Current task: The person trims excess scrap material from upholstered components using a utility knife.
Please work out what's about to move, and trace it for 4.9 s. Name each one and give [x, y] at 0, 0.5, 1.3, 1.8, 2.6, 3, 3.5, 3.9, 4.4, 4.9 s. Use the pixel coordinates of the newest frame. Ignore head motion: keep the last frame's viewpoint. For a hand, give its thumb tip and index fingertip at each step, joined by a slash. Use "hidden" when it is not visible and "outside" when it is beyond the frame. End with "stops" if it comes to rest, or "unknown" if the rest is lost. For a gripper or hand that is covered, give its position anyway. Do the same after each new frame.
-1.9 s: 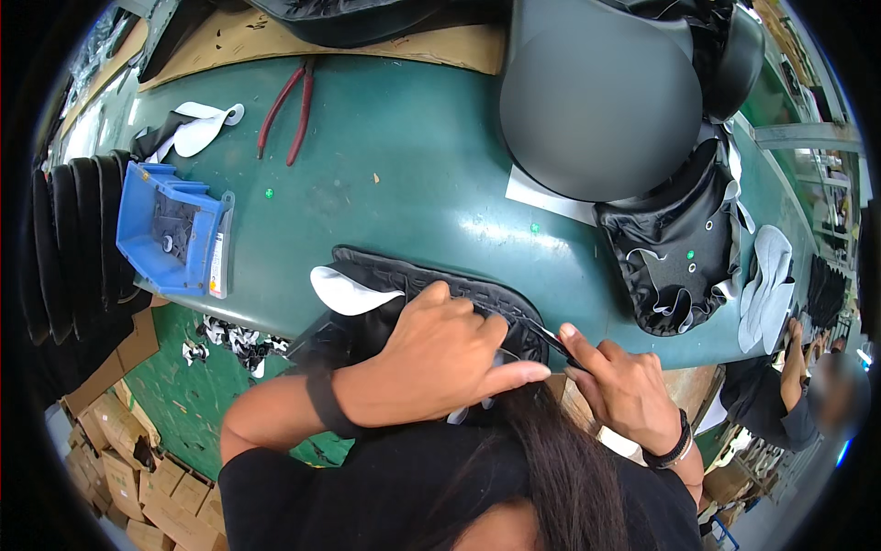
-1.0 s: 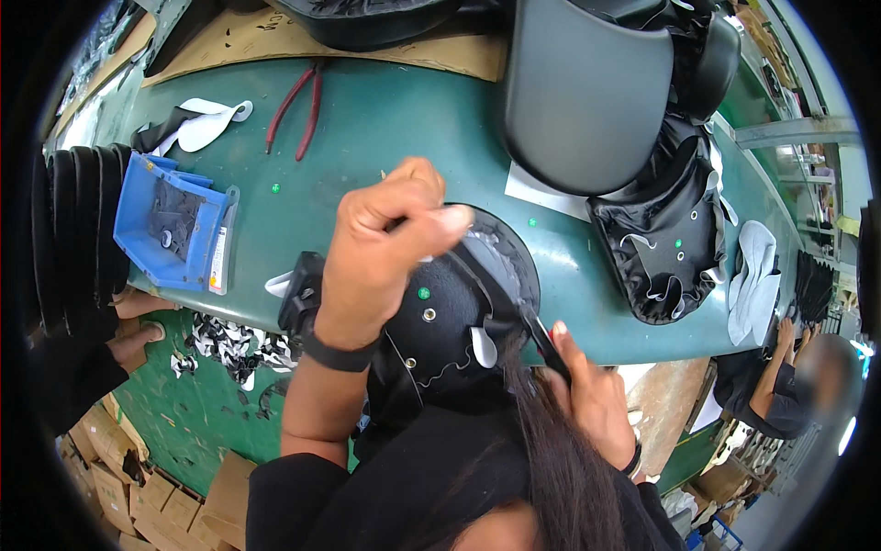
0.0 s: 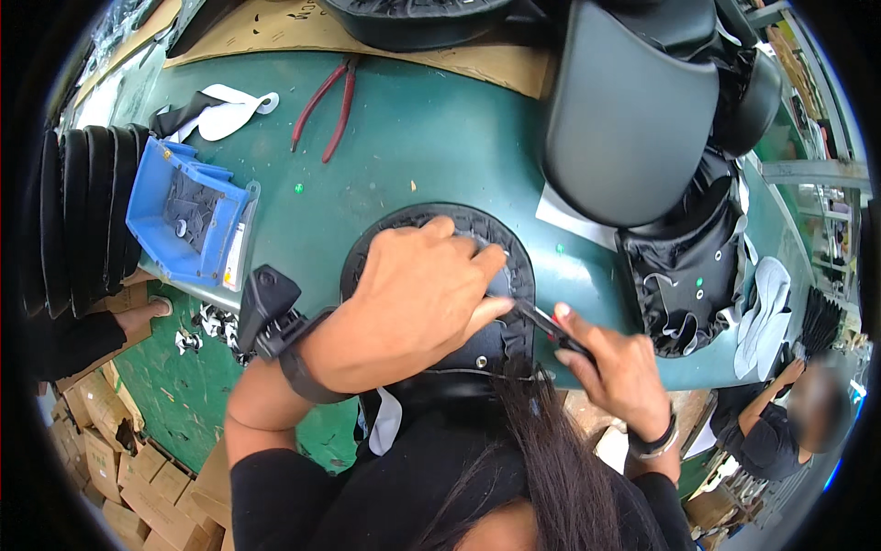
red and black utility knife: [557, 335] [571, 364] [567, 302] [523, 350] [538, 365] [546, 281] [531, 309] [553, 342] [555, 286] [519, 302]
black upholstered seat pad: [440, 310] [423, 295] [426, 292] [439, 295] [420, 279] [408, 318] [402, 324] [426, 330] [455, 311] [452, 306]
black and white upholstery scrap strip: [481, 264] [473, 244] [423, 207] [504, 254] [431, 240] [423, 228] [294, 194] [392, 217] [355, 257] [366, 249]
left hand: [493, 300]/[473, 279] [531, 333]/[520, 310] [544, 287]/[514, 266] [542, 193]/[513, 217] [395, 131]/[382, 167] [455, 237]/[429, 221] [188, 171]/[247, 184] [440, 220]/[417, 187] [472, 258]/[452, 272] [476, 286]/[454, 298]
right hand: [567, 362]/[565, 311] [571, 382]/[566, 335] [570, 335]/[578, 284] [520, 366]/[529, 315] [535, 386]/[553, 335] [554, 312]/[552, 255] [527, 343]/[544, 288] [550, 364]/[570, 311] [547, 313]/[567, 252] [541, 333]/[518, 281]

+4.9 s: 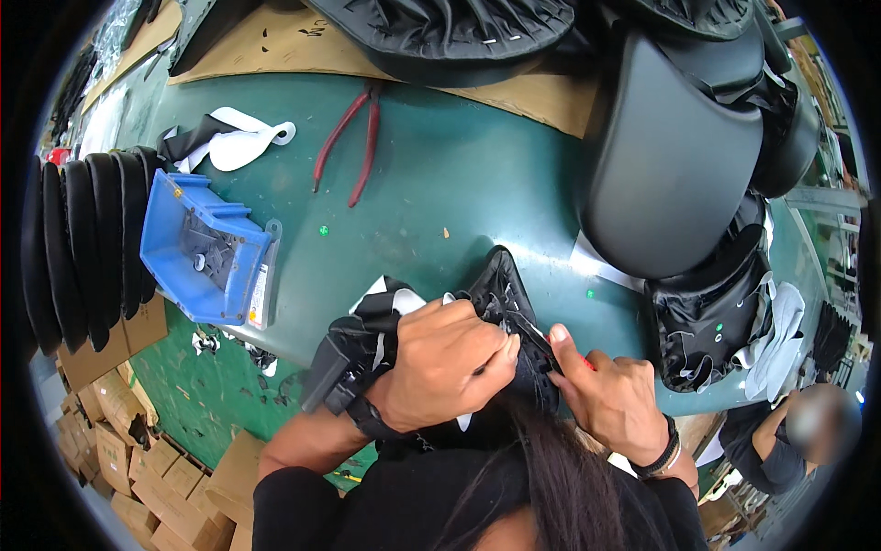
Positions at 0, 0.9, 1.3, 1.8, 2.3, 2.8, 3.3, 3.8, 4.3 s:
red and black utility knife: [548, 347] [555, 386] [601, 342] [626, 275] [471, 113] [451, 75] [511, 76] [554, 416] [567, 360]
black upholstered seat pad: [482, 351] [444, 372] [454, 367] [336, 38] [303, 58] [186, 59] hidden hidden hidden
black upholstered seat pad: [447, 30] [447, 30] [447, 30] [447, 30] [447, 30] [447, 30] [447, 30] [447, 30] [467, 371]
black and white upholstery scrap strip: [396, 296] [339, 413] [376, 376] [294, 187] [372, 296] [372, 296] [372, 296] [372, 469] hidden
left hand: [508, 340]/[487, 355] [270, 547]/[269, 531] [383, 361]/[377, 350] [363, 203]/[393, 215] [301, 94]/[255, 66] [223, 106]/[163, 115] [231, 16]/[212, 12] [373, 445]/[374, 416] [494, 405]/[512, 370]
right hand: [566, 375]/[548, 330] [552, 409]/[565, 364] [560, 366]/[587, 323] [600, 284]/[611, 239] [446, 103]/[445, 72] [426, 75]/[425, 42] [504, 51]/[493, 26] [550, 447]/[539, 411] [572, 375]/[536, 341]

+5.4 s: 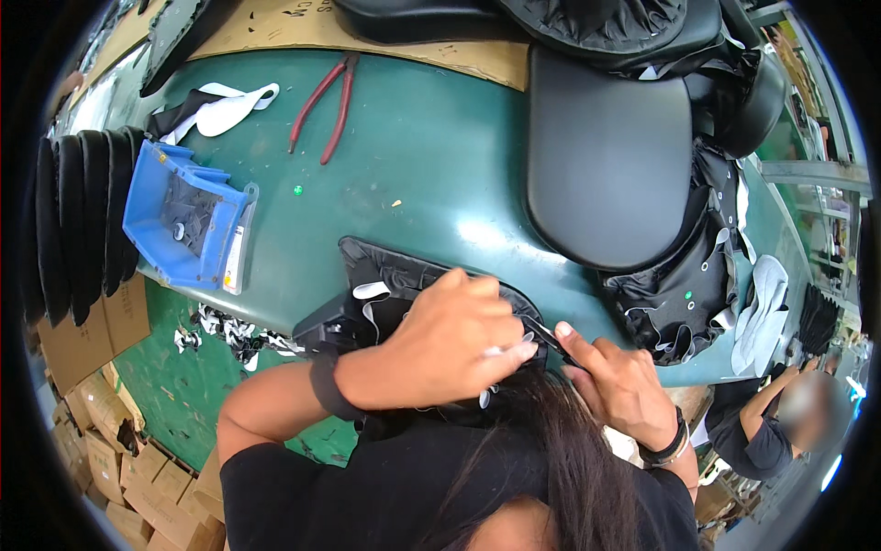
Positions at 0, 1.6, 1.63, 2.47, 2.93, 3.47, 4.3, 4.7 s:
red and black utility knife: [553, 343] [539, 334] [536, 329] [550, 347] [554, 380] [541, 313] [524, 296] [505, 346]
black upholstered seat pad: [434, 331] [394, 331] [397, 338] [404, 328] [418, 341] [383, 320] [371, 308] [376, 324]
black and white upholstery scrap strip: [374, 296] [439, 249] [450, 268] [460, 394] [437, 361] [461, 350] [437, 325] [411, 260]
left hand: [526, 345]/[486, 344] [453, 267]/[431, 271] [457, 278]/[434, 279] [496, 366]/[474, 324] [474, 322]/[434, 322] [502, 312]/[470, 299] [484, 261]/[455, 257] [443, 154]/[444, 174]
right hand: [567, 377]/[559, 325] [540, 361]/[540, 308] [540, 355]/[538, 301] [558, 371]/[551, 323] [552, 392]/[547, 349] [554, 343]/[545, 291] [518, 307]/[525, 251] [504, 356]/[496, 308]

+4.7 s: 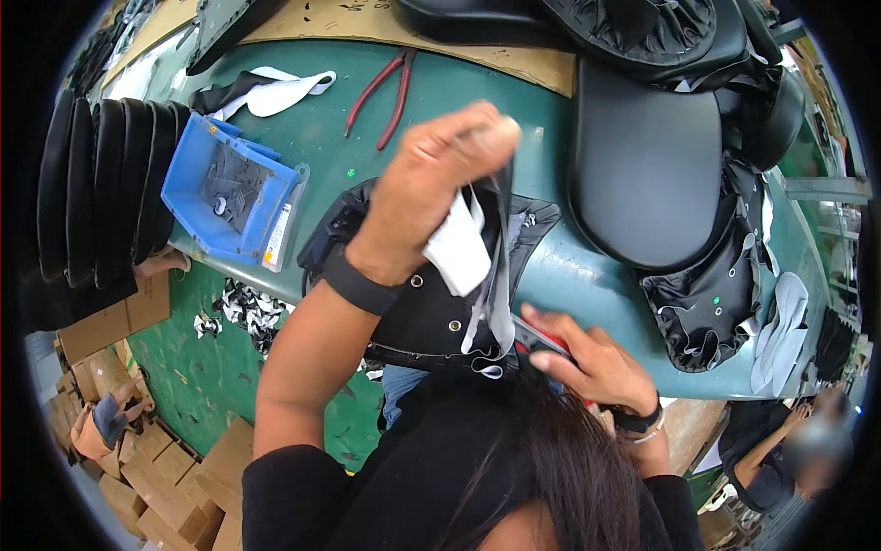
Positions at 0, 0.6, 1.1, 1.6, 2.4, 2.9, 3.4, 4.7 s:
red and black utility knife: [542, 340] [557, 314] [559, 368] [601, 341] [557, 356] [575, 342] [577, 360] [343, 260]
black upholstered seat pad: [440, 289] [435, 347] [438, 338] [441, 355] [455, 332] [451, 336] [447, 341] hidden
black and white upholstery scrap strip: [468, 241] [460, 312] [340, 288] [472, 300] [437, 345] [407, 301] [439, 341] hidden
left hand: [511, 139]/[508, 160] [459, 318]/[454, 294] [261, 310]/[252, 300] [477, 311]/[489, 252] [466, 309]/[429, 327] [527, 318]/[506, 318] [469, 302]/[433, 310] [352, 264]/[369, 243]
right hand: [542, 349]/[535, 303] [592, 339]/[559, 299] [548, 388]/[564, 335] [584, 368]/[613, 319] [552, 386]/[562, 334] [568, 368]/[595, 314] [558, 381]/[590, 332] [357, 104]/[384, 87]

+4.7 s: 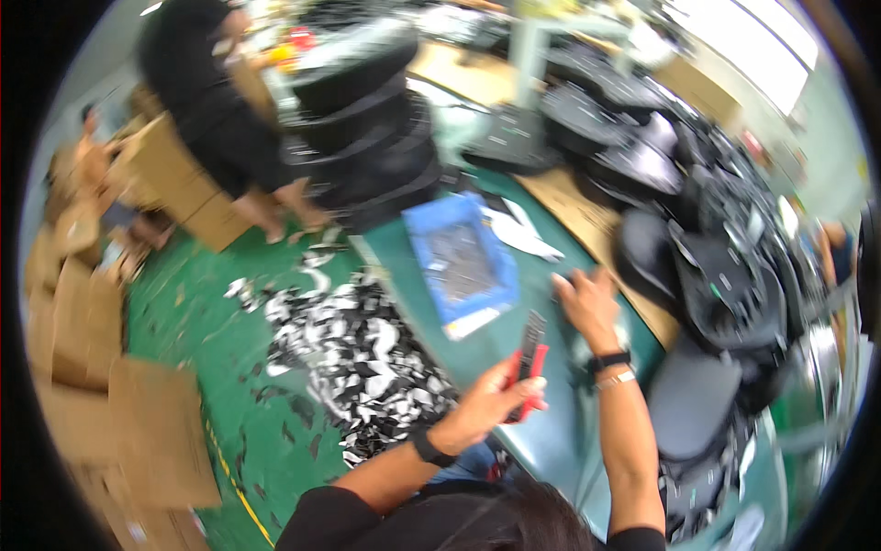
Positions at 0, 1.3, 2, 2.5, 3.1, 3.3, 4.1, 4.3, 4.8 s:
red and black utility knife: [524, 369] [492, 398] [470, 367] [641, 495] [685, 507] [676, 512] [644, 483] [634, 476] [614, 512]
red-handled pliers: hidden [539, 408] [574, 303] [614, 333] stops
black upholstered seat pad: [691, 399] [691, 399] [691, 399] [691, 399] [659, 434] [589, 445] [590, 453] [581, 451] [581, 451]
left hand: [537, 375]/[541, 370] [495, 405]/[486, 415] [470, 354]/[485, 353] [673, 381]/[648, 352] [607, 423]/[602, 379] [572, 370]/[568, 342] [625, 388]/[642, 364] [574, 484]/[599, 470] [573, 481]/[596, 468]
right hand: [558, 284]/[573, 283] [534, 431]/[546, 426] [553, 319]/[571, 306] [632, 491]/[640, 477] [651, 510]/[680, 487] [647, 514]/[655, 499] [637, 492]/[647, 470] [627, 492]/[653, 461] [613, 539]/[615, 500]

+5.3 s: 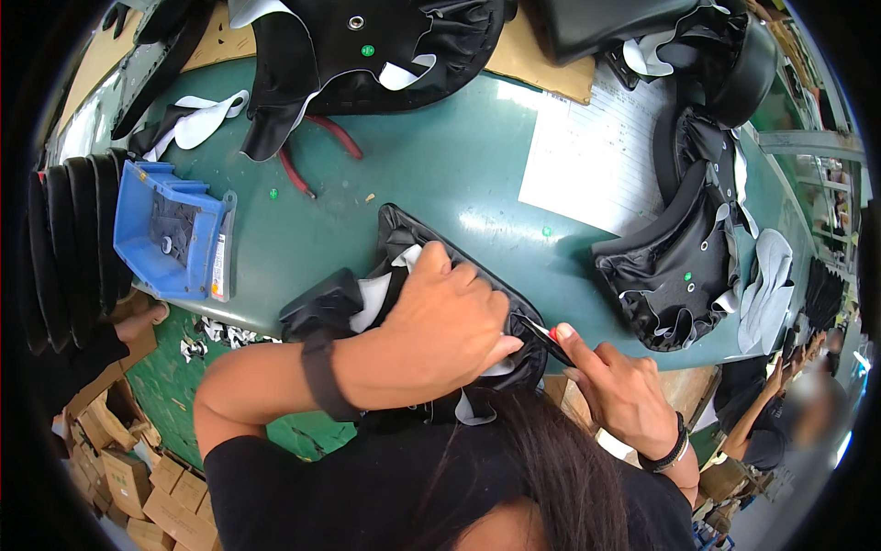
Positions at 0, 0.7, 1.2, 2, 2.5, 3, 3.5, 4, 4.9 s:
red and black utility knife: [553, 342] [550, 324] [553, 336] [529, 341] [550, 353] [554, 336] [545, 303] [505, 352] [529, 364]
black upholstered seat pad: [440, 317] [411, 333] [421, 339] [347, 306] [391, 361] [410, 328] [398, 308] [408, 324] [386, 303]
black and white upholstery scrap strip: [385, 287] [470, 263] [472, 290] [360, 227] [413, 252] [477, 285] [478, 310] [427, 213] [427, 249]
left hand: [505, 338]/[473, 333] [488, 263]/[454, 276] [497, 253]/[457, 265] [343, 189]/[335, 213] [420, 275]/[394, 281] [480, 275]/[438, 297] [513, 287]/[476, 289] [391, 109]/[407, 189] [384, 213]/[374, 213]
right hand: [572, 380]/[561, 325] [558, 364]/[562, 310] [551, 369]/[560, 319] [531, 364]/[537, 307] [555, 378]/[552, 328] [560, 370]/[564, 317] [543, 330]/[553, 276] [504, 379]/[503, 325] [536, 390]/[543, 344]

